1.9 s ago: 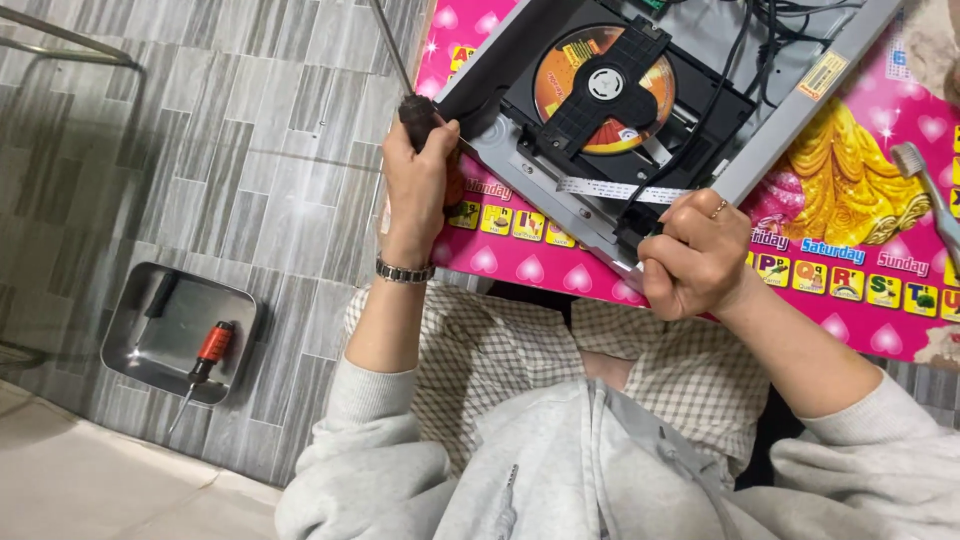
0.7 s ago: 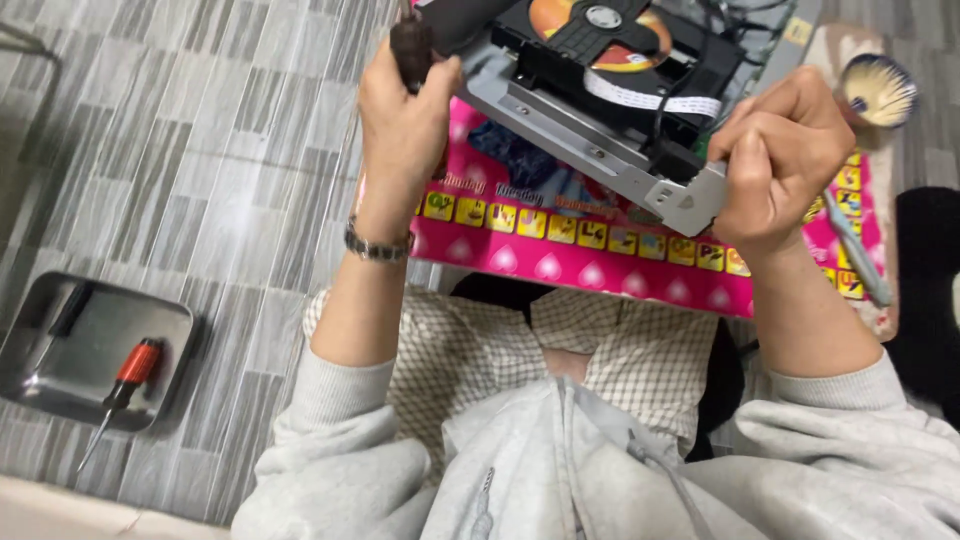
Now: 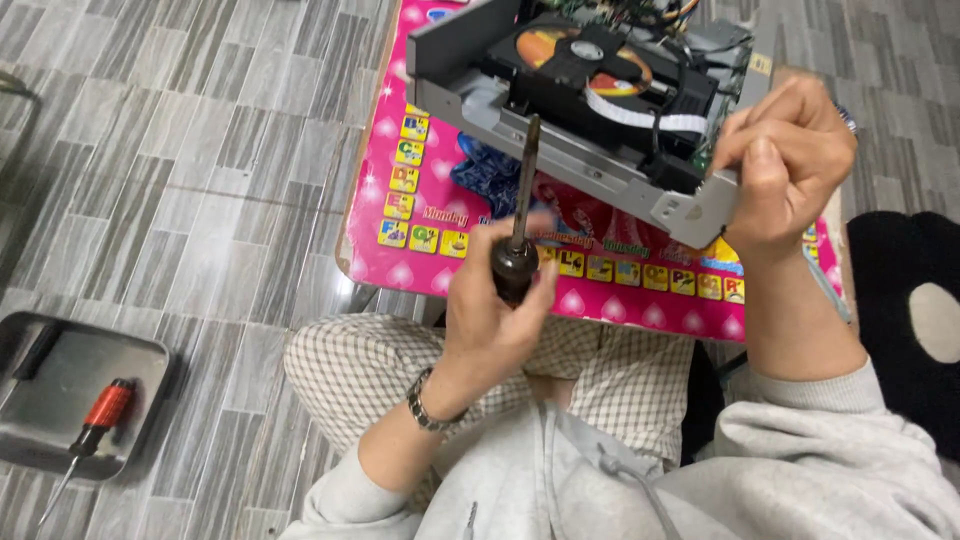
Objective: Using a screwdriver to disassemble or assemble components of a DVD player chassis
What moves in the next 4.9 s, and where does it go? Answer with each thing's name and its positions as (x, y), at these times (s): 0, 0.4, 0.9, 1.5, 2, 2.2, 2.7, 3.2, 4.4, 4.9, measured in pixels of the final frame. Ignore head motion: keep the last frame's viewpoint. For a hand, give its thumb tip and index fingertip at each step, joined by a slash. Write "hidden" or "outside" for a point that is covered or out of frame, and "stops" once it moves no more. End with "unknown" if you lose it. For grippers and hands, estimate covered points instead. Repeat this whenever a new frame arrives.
open grey DVD player chassis: (600, 90) (660, 76) (681, 81) (714, 97) (710, 106) (705, 109) (700, 108) (697, 109) (683, 115) (683, 117)
large orange and black screwdriver: (514, 258) (630, 203) (639, 232) (665, 263) (658, 271) (655, 276) (652, 279) (648, 279) (647, 289) (647, 293)
left hand: (558, 273)/(535, 231) (627, 214)/(630, 175) (667, 225)/(651, 210) (701, 241)/(670, 245) (697, 248)/(664, 255) (694, 252)/(662, 258) (688, 254)/(657, 263) (685, 255)/(653, 261) (689, 266)/(654, 270) (694, 274)/(655, 272)
right hand: (752, 144)/(715, 170) (862, 146)/(808, 161) (893, 192)/(840, 171) (767, 347)/(778, 345) (737, 286)/(759, 295) (738, 281)/(756, 284) (730, 283)/(741, 286) (743, 286)/(760, 287) (716, 294)/(822, 247) (723, 297)/(828, 246)

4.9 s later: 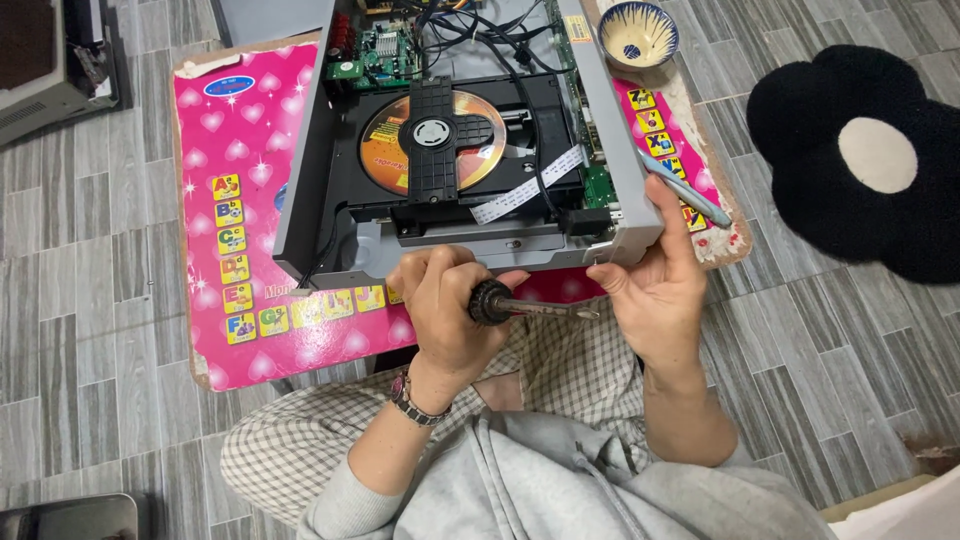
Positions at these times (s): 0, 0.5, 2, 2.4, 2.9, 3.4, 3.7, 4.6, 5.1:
open grey DVD player chassis: (461, 117) (460, 119) (449, 122) (443, 132) (436, 132) (440, 131) (446, 129) (454, 125) (464, 137)
large orange and black screwdriver: (492, 303) (489, 302) (489, 381) (535, 405) (489, 316) (496, 304) (490, 304) (492, 294) (489, 343)
small metal screw: (594, 262) (592, 258) (577, 261) (575, 263) (564, 271) (548, 284) hidden hidden hidden
left hand: (532, 266)/(489, 282) (529, 266)/(488, 283) (531, 390)/(501, 368) (534, 410)/(546, 416) (534, 327)/(506, 307) (539, 294)/(512, 296) (534, 287)/(512, 296) (538, 279)/(510, 285) (536, 342)/(507, 328)
right hand: (583, 266)/(656, 182) (583, 261)/(644, 183) (573, 276)/(618, 197) (571, 278)/(620, 193) (561, 282)/(609, 200) (541, 289)/(594, 219) (540, 287)/(586, 219) (556, 299)/(579, 213) (575, 308)/(571, 230)

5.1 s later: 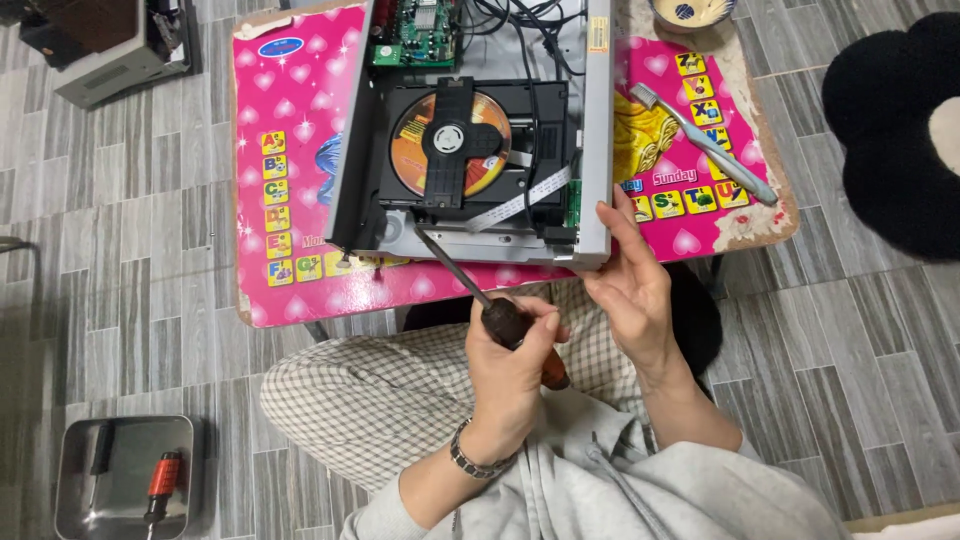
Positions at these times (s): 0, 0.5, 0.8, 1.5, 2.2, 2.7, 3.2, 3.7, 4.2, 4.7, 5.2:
open grey DVD player chassis: (480, 112) (480, 117) (480, 117) (480, 117) (480, 117) (480, 117) (487, 112) (479, 115) (455, 80) (432, 76) (433, 78)
large orange and black screwdriver: (504, 320) (513, 317) (539, 347) (554, 375) (540, 374) (532, 287) (530, 270) (514, 260) (482, 403) (508, 387) (510, 372)
small metal screw: hidden hidden hidden (603, 240) (606, 261) (588, 193) (580, 175) (558, 115) (548, 172) (536, 237) (535, 214)
left hand: (551, 322)/(523, 306) (565, 335)/(535, 315) (565, 360)/(560, 349) (564, 387)/(567, 398) (576, 398)/(550, 376) (553, 290)/(540, 270) (555, 277)/(533, 264) (546, 273)/(524, 257) (500, 428)/(504, 376) (515, 392)/(542, 386) (514, 376)/(543, 373)
right hand: (594, 291)/(595, 211) (599, 326)/(582, 304) (642, 268)/(613, 269) (615, 240)/(595, 243) (615, 276)/(586, 259) (651, 258)/(635, 231) (641, 272)/(628, 241) (665, 189)/(571, 194) (597, 129)/(566, 110) (584, 100)/(556, 83) (584, 104)/(555, 88)

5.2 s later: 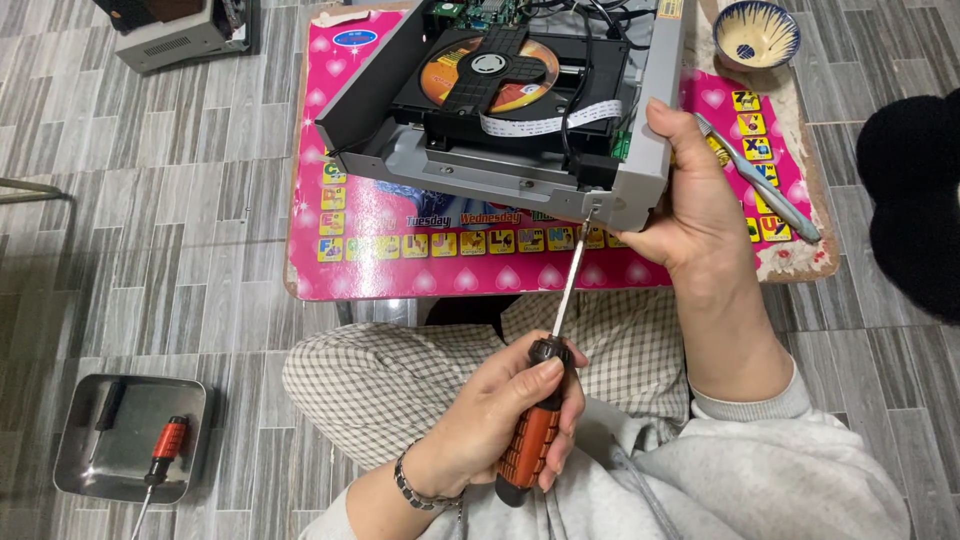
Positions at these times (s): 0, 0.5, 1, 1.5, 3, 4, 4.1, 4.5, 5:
open grey DVD player chassis: (514, 78) (511, 81) (505, 84) (501, 83) (498, 73) (505, 78) (511, 87) (517, 96) (526, 100)
large orange and black screwdriver: (549, 357) (549, 355) (520, 353) (484, 334) (481, 318) (467, 317) (470, 332) (484, 351) (495, 356)
small metal screw: (594, 210) (588, 215) (582, 215) (575, 217) (577, 206) (573, 211) (574, 223) (558, 253) (564, 256)
left hand: (554, 360)/(580, 364) (535, 361)/(565, 346) (501, 465)/(505, 334) (475, 389)/(465, 366) (466, 424)/(412, 395) (436, 395)/(398, 368) (422, 398)/(392, 358) (458, 390)/(452, 366) (505, 406)/(480, 383)
right hand: (653, 115)/(624, 102) (645, 119)/(617, 104) (632, 123)/(607, 109) (627, 124)/(597, 111) (630, 108)/(597, 101) (628, 116)/(595, 103) (621, 138)/(592, 118) (607, 176)/(581, 157) (608, 182)/(582, 170)

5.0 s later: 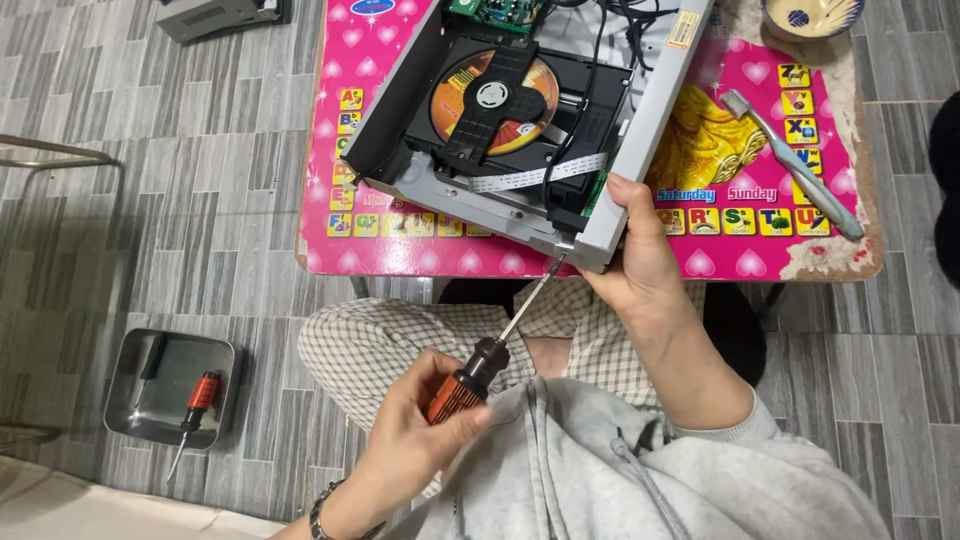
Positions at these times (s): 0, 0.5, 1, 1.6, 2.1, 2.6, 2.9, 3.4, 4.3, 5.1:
open grey DVD player chassis: (526, 90) (529, 88) (530, 88) (528, 98) (545, 104) (572, 100) (578, 79) stops
large orange and black screwdriver: (486, 360) (487, 361) (493, 362) (495, 367) (529, 363) (645, 378) (635, 369) (637, 374) (652, 359) (681, 349)
small metal screw: (562, 260) (563, 255) (564, 258) (564, 263) (592, 267) (650, 261) (648, 255) (656, 263) (655, 251) (661, 239)
left hand: (491, 412)/(471, 385) (498, 407)/(470, 382) (476, 375)/(486, 385) (509, 383)/(481, 377) (543, 359)/(540, 371) (648, 360)/(645, 368) (643, 355)/(653, 352) (611, 261)/(630, 229) (635, 242)/(652, 231) (643, 232)/(665, 223)
right hand: (613, 183)/(589, 165) (616, 182)/(592, 164) (619, 185)/(596, 163) (618, 190)/(591, 169) (641, 194)/(626, 174) (688, 189)/(696, 224) (686, 371)/(694, 355) (611, 438)/(629, 410) (623, 383)/(663, 375) (701, 376)/(688, 356)

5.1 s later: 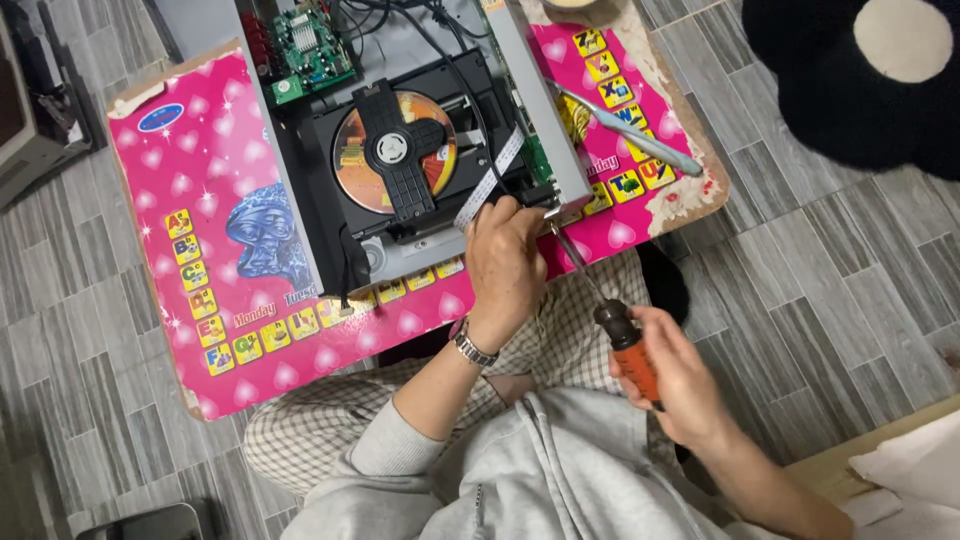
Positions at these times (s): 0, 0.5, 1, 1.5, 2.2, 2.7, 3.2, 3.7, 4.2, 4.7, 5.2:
left hand: (529, 236)/(545, 220) (535, 227)/(548, 223) (537, 224)/(551, 225) (555, 247)/(543, 217) (600, 286)/(606, 312) (538, 230)/(542, 214) (537, 225)/(550, 209) (540, 220)/(551, 212) (536, 227)/(552, 210) stops
right hand: (641, 339)/(624, 322) (611, 343)/(618, 326) (614, 319)/(593, 339) (618, 319)/(601, 332) (623, 379)/(632, 311) (636, 363)/(645, 309) (624, 362)/(636, 314) (650, 340)/(619, 334) (620, 354)/(619, 325) (632, 343)/(625, 315) (621, 340)/(610, 322)

